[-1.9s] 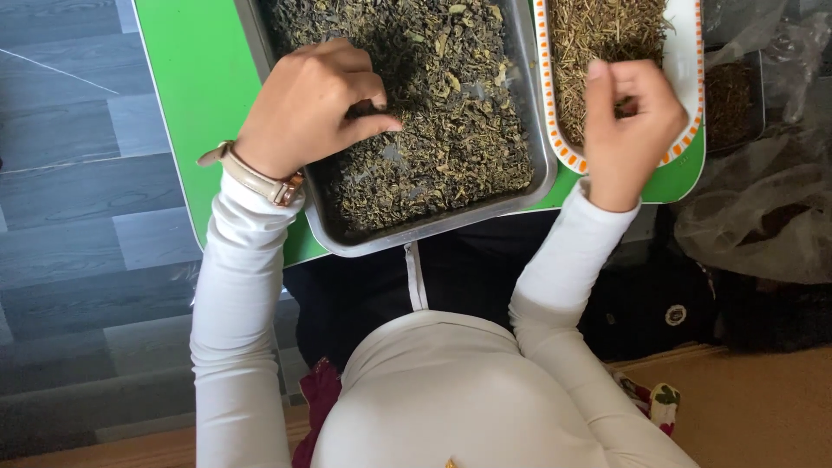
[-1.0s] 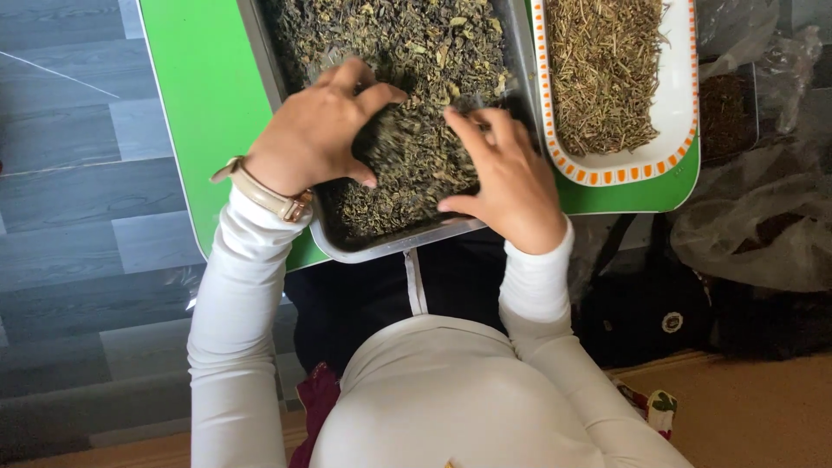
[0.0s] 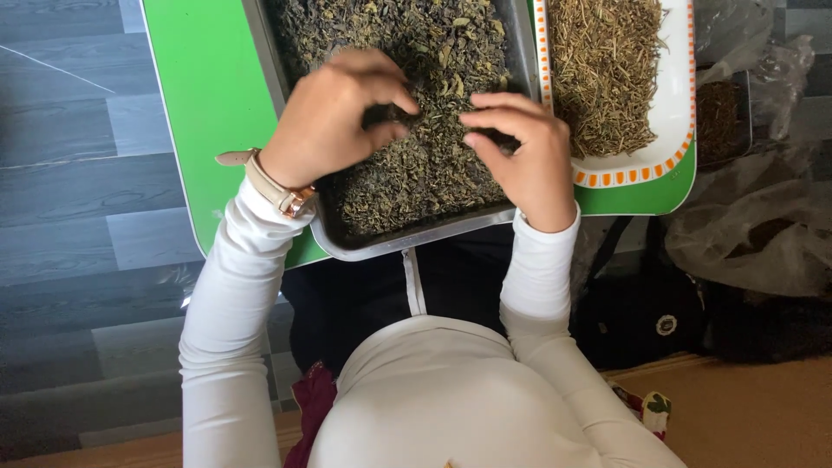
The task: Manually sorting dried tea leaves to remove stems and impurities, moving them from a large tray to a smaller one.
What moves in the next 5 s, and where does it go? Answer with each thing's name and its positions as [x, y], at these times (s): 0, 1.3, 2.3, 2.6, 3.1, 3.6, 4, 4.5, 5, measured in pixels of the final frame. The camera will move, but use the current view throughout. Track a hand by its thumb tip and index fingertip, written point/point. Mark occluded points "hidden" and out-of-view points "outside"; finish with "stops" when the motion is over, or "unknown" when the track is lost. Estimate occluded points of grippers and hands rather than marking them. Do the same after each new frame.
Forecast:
dried green tea leaves: [426, 137] [414, 157] [422, 135] [422, 152] [419, 135] stops
small tea stem: hidden hidden hidden hidden hidden hidden [390, 169] [402, 117] [417, 117]
left hand: [403, 137]/[415, 116] [378, 185]/[414, 117] [384, 150]/[394, 102] [403, 178]/[428, 126] [384, 121]/[394, 98] [380, 194]/[375, 170] [389, 176]/[392, 170] [402, 136]/[408, 109] [408, 130]/[414, 105]
right hand: [466, 134]/[464, 116] [429, 205]/[430, 129] [464, 164]/[470, 115] [446, 168]/[441, 145] [472, 132]/[468, 114] [458, 168]/[463, 165] [469, 152]/[467, 153] [467, 131]/[463, 120] [435, 136]/[440, 136]

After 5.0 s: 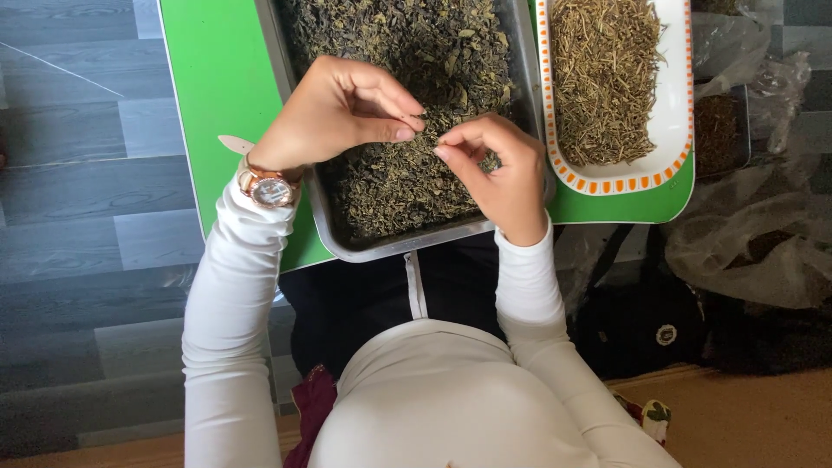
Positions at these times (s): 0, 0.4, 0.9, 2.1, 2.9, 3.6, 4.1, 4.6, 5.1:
small tea stem: [424, 126] [425, 137] [439, 140] [440, 135] [455, 141] [432, 143] [522, 113] hidden hidden
left hand: [414, 138]/[421, 114] [419, 153]/[419, 126] [425, 153]/[431, 133] [433, 133]/[417, 146] [410, 174]/[412, 165] [433, 142]/[425, 139] [424, 121]/[413, 116] [381, 74]/[347, 19] [397, 178]/[396, 70]
right hand: [440, 144]/[445, 145] [431, 141]/[434, 141] [448, 138]/[450, 143] [451, 135]/[454, 148] [459, 136]/[464, 151] [440, 143]/[441, 152] [529, 111]/[522, 115] [566, 115]/[597, 83] [426, 199]/[468, 86]

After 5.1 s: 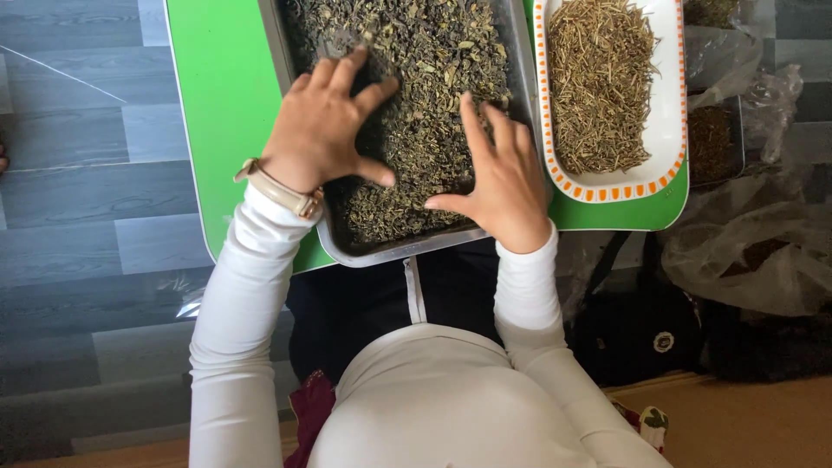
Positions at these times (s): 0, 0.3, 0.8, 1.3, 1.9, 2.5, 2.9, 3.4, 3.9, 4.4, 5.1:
dried green tea leaves: [421, 143] [419, 159] [429, 140] [422, 155] [426, 147] [405, 160] [418, 161] [411, 159] [427, 152] [420, 155] [412, 157]
left hand: [396, 183]/[396, 78] [394, 178]/[420, 129] [415, 127]/[413, 89] [406, 169]/[422, 132] [397, 123]/[407, 130] [376, 197]/[414, 130] [382, 153]/[409, 144] [397, 119]/[403, 95] [389, 105]/[392, 98] [375, 96]/[375, 93] [366, 192]/[395, 100]
right hand: [425, 204]/[467, 95] [416, 188]/[424, 127] [476, 138]/[475, 114] [434, 186]/[440, 126] [469, 137]/[463, 127] [415, 192]/[426, 131] [445, 159]/[441, 144] [432, 174]/[434, 150] [352, 236]/[336, 180] [403, 166]/[394, 175] [437, 211]/[441, 121]

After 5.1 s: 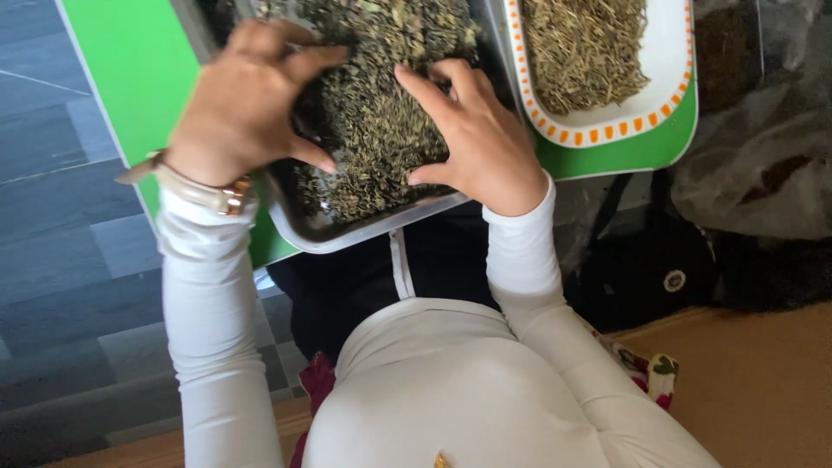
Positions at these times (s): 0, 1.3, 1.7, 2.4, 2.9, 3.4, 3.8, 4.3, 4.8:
dried green tea leaves: [373, 120] [376, 111] [376, 111] [376, 111] [382, 109] [379, 100] [379, 100] [373, 114] [380, 103]
left hand: [330, 166]/[346, 53] [366, 99]/[364, 81] [363, 94]/[371, 65] [349, 77]/[311, 58] [377, 163]/[392, 116] [349, 83]/[346, 60] [350, 78]/[321, 53] [319, 57]/[303, 47] [341, 153]/[318, 18]
right hand: [413, 177]/[400, 72] [411, 117]/[415, 104] [431, 101]/[437, 112] [418, 96]/[429, 102] [437, 85]/[447, 101] [556, 41]/[569, 35] [367, 196]/[366, 147] [396, 160]/[381, 155] [442, 181]/[438, 65]

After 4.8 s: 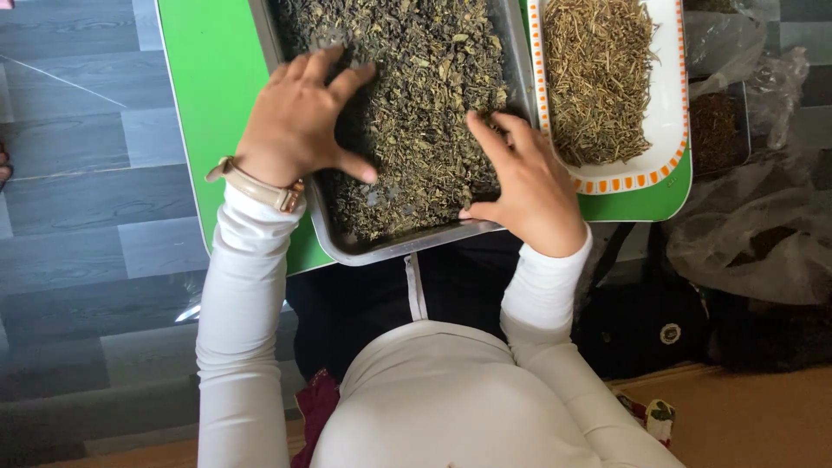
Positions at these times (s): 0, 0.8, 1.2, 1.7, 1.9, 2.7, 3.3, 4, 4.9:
dried green tea leaves: [419, 140] [430, 134] [418, 137] [417, 122] [436, 112] [428, 123] [398, 140] [407, 146] [407, 146]
left hand: [377, 180]/[373, 67] [410, 133]/[418, 101] [386, 83]/[381, 73] [391, 109]/outside [409, 162]/[453, 46] [392, 124]/[424, 102] [366, 163]/[392, 114] [395, 168]/[399, 153] [405, 157]/[410, 148]
right hand: [464, 214]/[472, 115] [455, 143]/[460, 121] [463, 143]/[469, 107] [457, 177]/[471, 110] [452, 180]/[472, 98] [462, 132]/[462, 112] [423, 155]/[423, 134] [464, 120]/[454, 114] [438, 141]/[434, 126]

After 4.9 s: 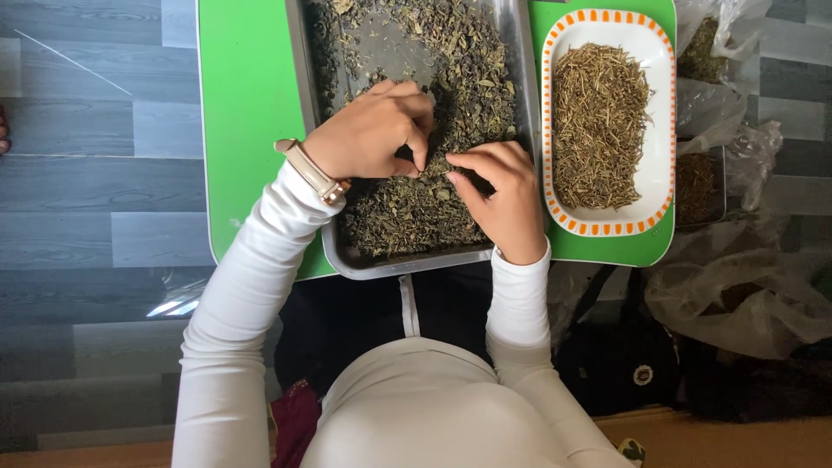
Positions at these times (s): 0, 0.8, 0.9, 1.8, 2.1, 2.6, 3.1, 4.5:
small tea leaf with stem: [424, 172] [450, 166] [450, 160] [469, 158] [468, 157] [445, 174] [447, 165] [455, 178]
left hand: [415, 180]/[422, 173] [448, 170]/[449, 169] [438, 160]/[444, 161] [422, 191]/[430, 175] [418, 168]/[424, 162] [442, 180]/[439, 175] [446, 172]/[444, 172] [414, 124]/[422, 120]
right hand: [451, 171]/[449, 157] [456, 167]/[454, 157] [459, 167]/[460, 159] [476, 161]/[473, 157] [471, 159]/[471, 155] [445, 175]/[449, 168] [452, 165]/[450, 166] [459, 176]/[460, 184]

